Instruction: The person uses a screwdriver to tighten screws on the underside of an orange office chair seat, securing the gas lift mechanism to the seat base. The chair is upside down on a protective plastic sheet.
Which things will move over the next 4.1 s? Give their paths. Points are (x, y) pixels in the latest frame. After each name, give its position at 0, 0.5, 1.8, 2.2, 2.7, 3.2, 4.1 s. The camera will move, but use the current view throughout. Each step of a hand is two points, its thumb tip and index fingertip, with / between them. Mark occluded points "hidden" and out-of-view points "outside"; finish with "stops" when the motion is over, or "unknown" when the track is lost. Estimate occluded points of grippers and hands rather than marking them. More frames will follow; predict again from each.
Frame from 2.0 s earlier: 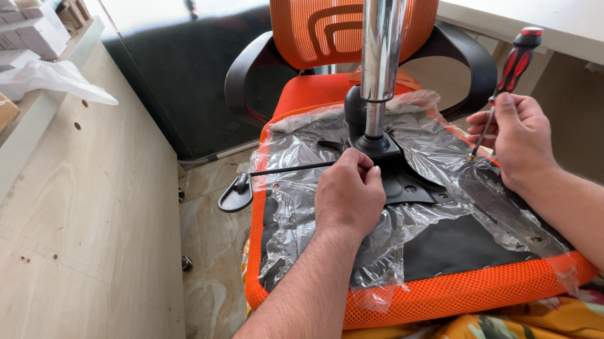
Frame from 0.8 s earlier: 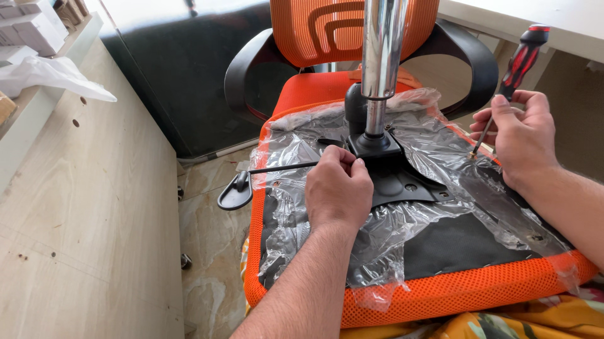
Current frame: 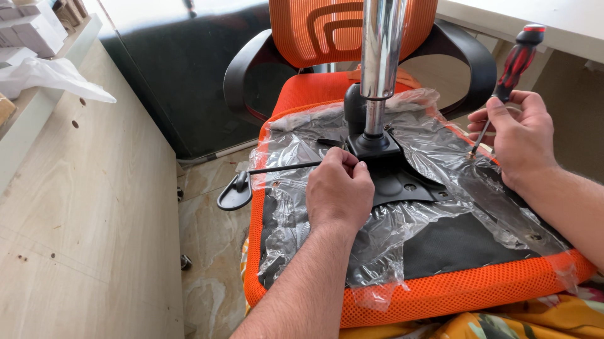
red and black screwdriver: (509, 81) (512, 83) (478, 78) (478, 78) (490, 74) (507, 74) (502, 73)
right hand: (495, 100)/(499, 99) (505, 98)/(499, 101) (479, 89)/(470, 96) (482, 89)/(470, 97) (489, 91)/(478, 95) (502, 90)/(499, 91) (490, 90)/(495, 89)

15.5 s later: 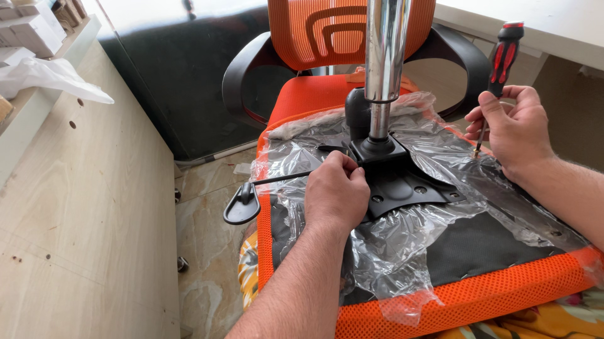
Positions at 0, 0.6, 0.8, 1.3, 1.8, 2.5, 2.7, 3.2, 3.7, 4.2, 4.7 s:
right hand: (488, 95)/(495, 95) (489, 93)/(482, 95) (497, 92)/(490, 97) (501, 88)/(483, 97) (483, 108)/(477, 106) (490, 108)/(480, 114) (480, 110)/(481, 114) (474, 117)/(476, 120) stops

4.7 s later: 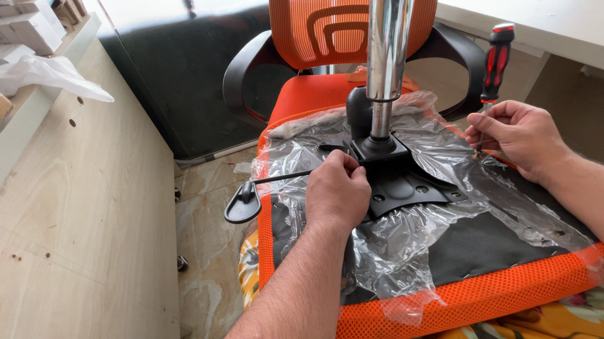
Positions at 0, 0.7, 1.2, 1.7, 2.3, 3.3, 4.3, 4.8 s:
red and black screwdriver: (492, 82) (488, 83) (499, 83) (503, 83) (504, 84) (500, 83) (490, 84) (487, 84)

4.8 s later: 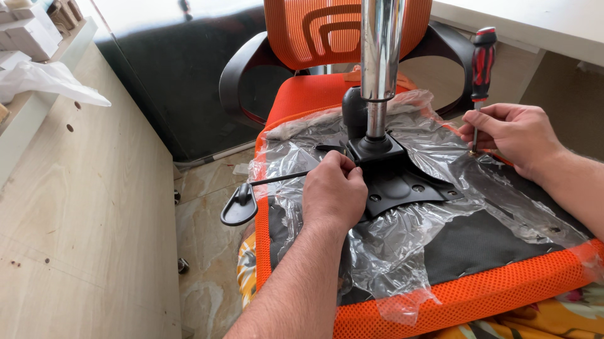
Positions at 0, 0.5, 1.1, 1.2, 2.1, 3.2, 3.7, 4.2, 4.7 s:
red and black screwdriver: (480, 83) (478, 83) (484, 83) (481, 83) (482, 83) (478, 83) (477, 87) (498, 79) (492, 81)
right hand: (473, 114)/(468, 122) (471, 117)/(470, 123) (469, 117)/(469, 121) (472, 113)/(465, 117) (469, 115)/(467, 123) (476, 112)/(470, 119) (492, 98)/(484, 110) (483, 108)/(482, 108) (479, 111)/(478, 114)

